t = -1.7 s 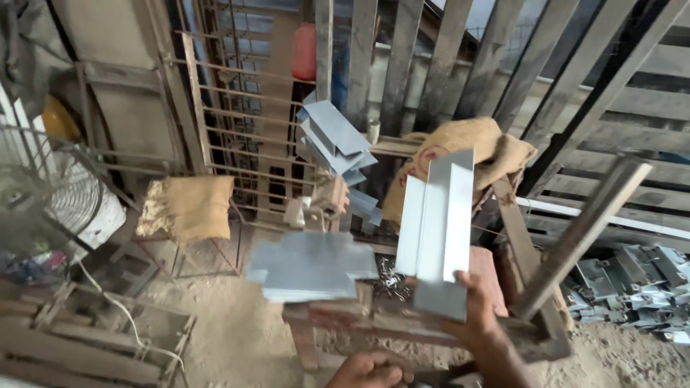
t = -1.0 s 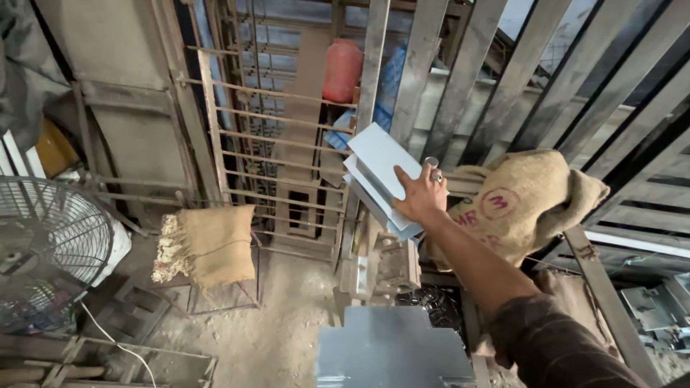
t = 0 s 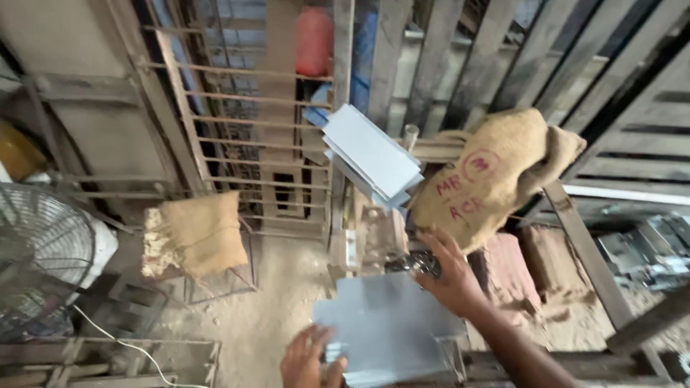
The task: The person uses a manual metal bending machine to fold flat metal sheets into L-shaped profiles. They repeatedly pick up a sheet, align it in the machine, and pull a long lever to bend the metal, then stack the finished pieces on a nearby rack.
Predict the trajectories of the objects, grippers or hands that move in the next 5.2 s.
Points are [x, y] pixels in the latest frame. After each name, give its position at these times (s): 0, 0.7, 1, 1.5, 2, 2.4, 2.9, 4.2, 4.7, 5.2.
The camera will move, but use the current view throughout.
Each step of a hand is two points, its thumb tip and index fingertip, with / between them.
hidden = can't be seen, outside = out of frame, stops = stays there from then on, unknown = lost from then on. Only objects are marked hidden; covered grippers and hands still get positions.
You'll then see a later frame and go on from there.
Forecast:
notched cross-shaped metal sheet: [386, 323] [386, 323] [386, 323] [379, 313] [382, 316] [381, 317] [378, 317] outside outside outside
left hand: [342, 358]/[330, 330] [329, 338]/[307, 308] [323, 340]/[308, 311] [341, 349]/[328, 317] [388, 374]/[380, 347] [386, 370]/[380, 346] [369, 340]/[373, 320] outside outside outside
right hand: [416, 275]/[422, 234] [448, 340]/[451, 312] [446, 338]/[449, 310] [432, 360]/[436, 309] [434, 362]/[434, 307] [429, 360]/[421, 329] [429, 336]/[427, 319] outside outside outside

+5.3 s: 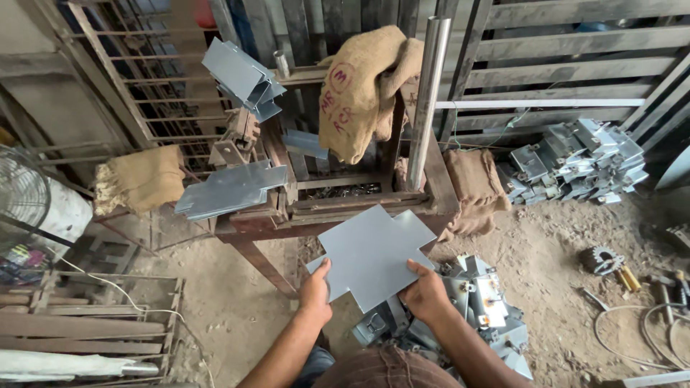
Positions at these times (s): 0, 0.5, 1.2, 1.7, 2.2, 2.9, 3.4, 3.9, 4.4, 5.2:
notched cross-shaped metal sheet: [372, 257] [380, 261] [388, 263] [392, 264] [388, 263] [388, 262] [386, 261] [385, 267] [386, 265] [380, 260]
left hand: [327, 260]/[333, 257] [335, 265]/[341, 264] [349, 266]/[356, 268] [342, 273]/[355, 276] [343, 276]/[352, 280] [343, 271]/[352, 278] [341, 266]/[344, 274] [339, 267]/[341, 268] [342, 259]/[346, 265] [339, 253]/[346, 262]
right hand: [410, 263]/[400, 262] [419, 253]/[408, 257] [422, 250]/[418, 255] [424, 248]/[419, 254] [423, 247]/[419, 250] [425, 246]/[420, 251] [423, 249]/[418, 257] [423, 257]/[416, 267] [423, 257]/[416, 264] [419, 255]/[411, 264]

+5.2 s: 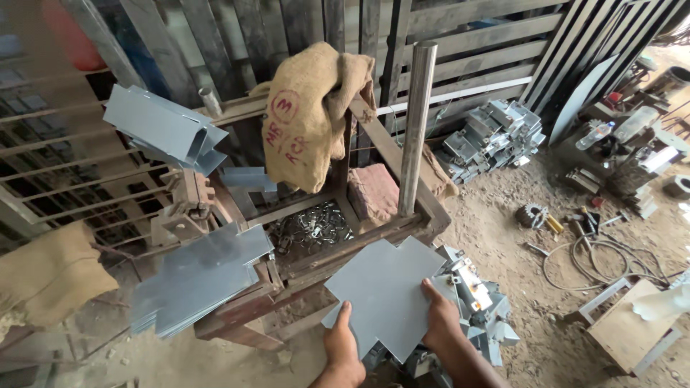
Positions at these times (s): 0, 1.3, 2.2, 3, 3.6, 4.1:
notched cross-shaped metal sheet: [388, 294] [387, 289] [378, 284] [367, 275] [365, 275] [361, 272]
left hand: [345, 301]/[351, 306] [346, 302]/[349, 298] [333, 276]/[335, 275] [329, 280]/[327, 277] [325, 281]/[324, 277] [321, 282]/[320, 278]
right hand: [426, 278]/[418, 288] [424, 277]/[416, 286] [410, 280]/[405, 284] [423, 269]/[419, 270] [403, 247]/[399, 251] [400, 244]/[395, 248]

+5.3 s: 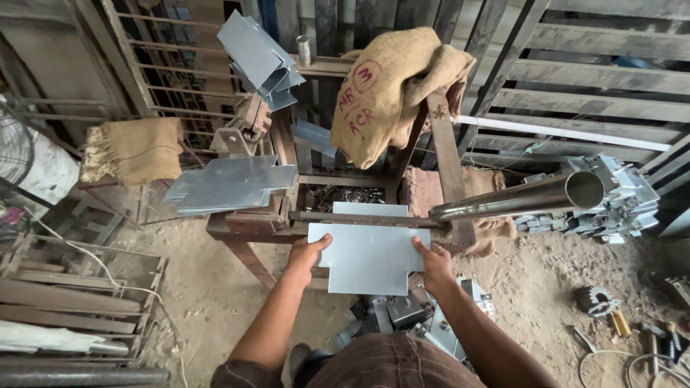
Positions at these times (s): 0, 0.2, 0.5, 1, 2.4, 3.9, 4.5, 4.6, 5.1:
notched cross-shaped metal sheet: [369, 249] [370, 246] [370, 245] [368, 245] [372, 243] [366, 241] [367, 235] [368, 234] [361, 240]
long steel pipe lever: [515, 200] [515, 200] [515, 200] [515, 200] [515, 200] [515, 200] [486, 223] [483, 241] [444, 307]
left hand: [329, 237]/[328, 237] [330, 235]/[328, 236] [331, 234]/[329, 234] [330, 235]/[329, 235] [334, 234]/[333, 231] [325, 248]/[313, 245] [371, 295]/[386, 254] [370, 288]/[386, 251] [375, 281]/[383, 249]
right hand: [415, 240]/[414, 241] [414, 238]/[413, 239] [414, 237]/[413, 238] [414, 237]/[412, 239] [416, 235]/[415, 238] [488, 177]/[469, 148] [499, 191]/[470, 189] [499, 225]/[470, 219] outside

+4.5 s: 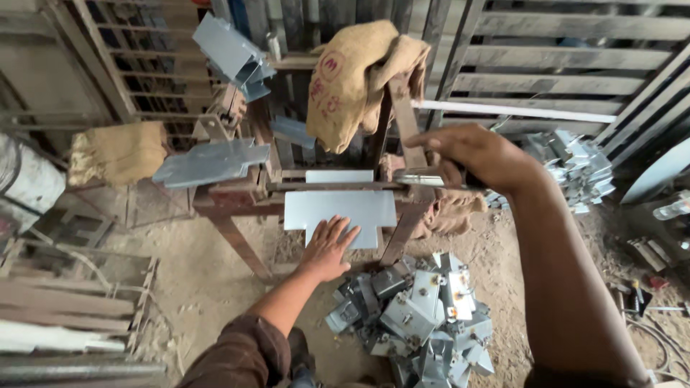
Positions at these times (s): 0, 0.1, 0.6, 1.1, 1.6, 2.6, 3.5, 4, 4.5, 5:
notched cross-shaped metal sheet: [340, 209] [340, 209] [334, 214] [333, 211] [336, 210] [338, 209] [339, 184] [348, 179] [348, 177] [342, 207]
long steel pipe lever: [433, 180] [433, 197] [409, 264] [404, 250] [405, 254] [415, 259] [446, 172] [414, 96] stops
left hand: [346, 264]/[358, 224] [345, 258]/[358, 222] [349, 250]/[355, 220] [349, 249]/[353, 218] [349, 249]/[355, 217] [346, 247]/[356, 215] [362, 202]/[350, 193] [370, 168]/[341, 157] [368, 161]/[346, 148] [354, 196]/[332, 178]
right hand: [432, 143]/[413, 147] [437, 174]/[416, 175] [396, 337]/[388, 333] [384, 322]/[381, 301] [386, 318]/[388, 296] [427, 306]/[436, 284] [491, 180]/[462, 168] [390, 193]/[419, 165] [385, 192]/[411, 174] [377, 228]/[383, 223]

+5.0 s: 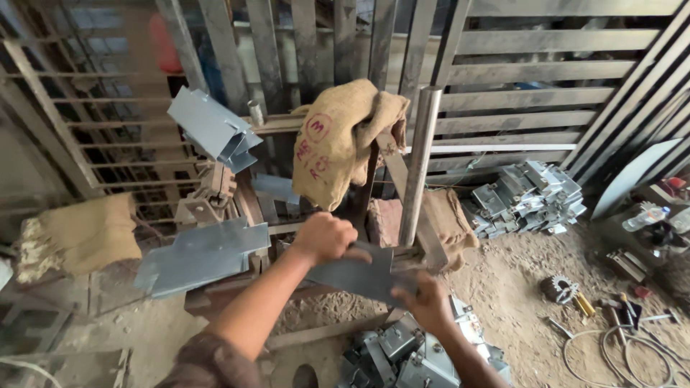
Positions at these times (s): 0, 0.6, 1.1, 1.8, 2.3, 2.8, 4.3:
notched cross-shaped metal sheet: [354, 272] [355, 253] [351, 258] [352, 258] [362, 263] [365, 310] [371, 309]
left hand: [368, 260]/[340, 242] [310, 298]/[301, 286] [348, 293]/[356, 294] [351, 286]/[358, 288] [334, 297]/[344, 298] [309, 324]/[317, 323] [333, 325]/[336, 322]
right hand: [393, 289]/[397, 280] [377, 296]/[361, 285] [368, 320]/[362, 311] [409, 350]/[406, 340] [449, 307]/[421, 300] [431, 285]/[408, 285] [418, 264]/[405, 270]

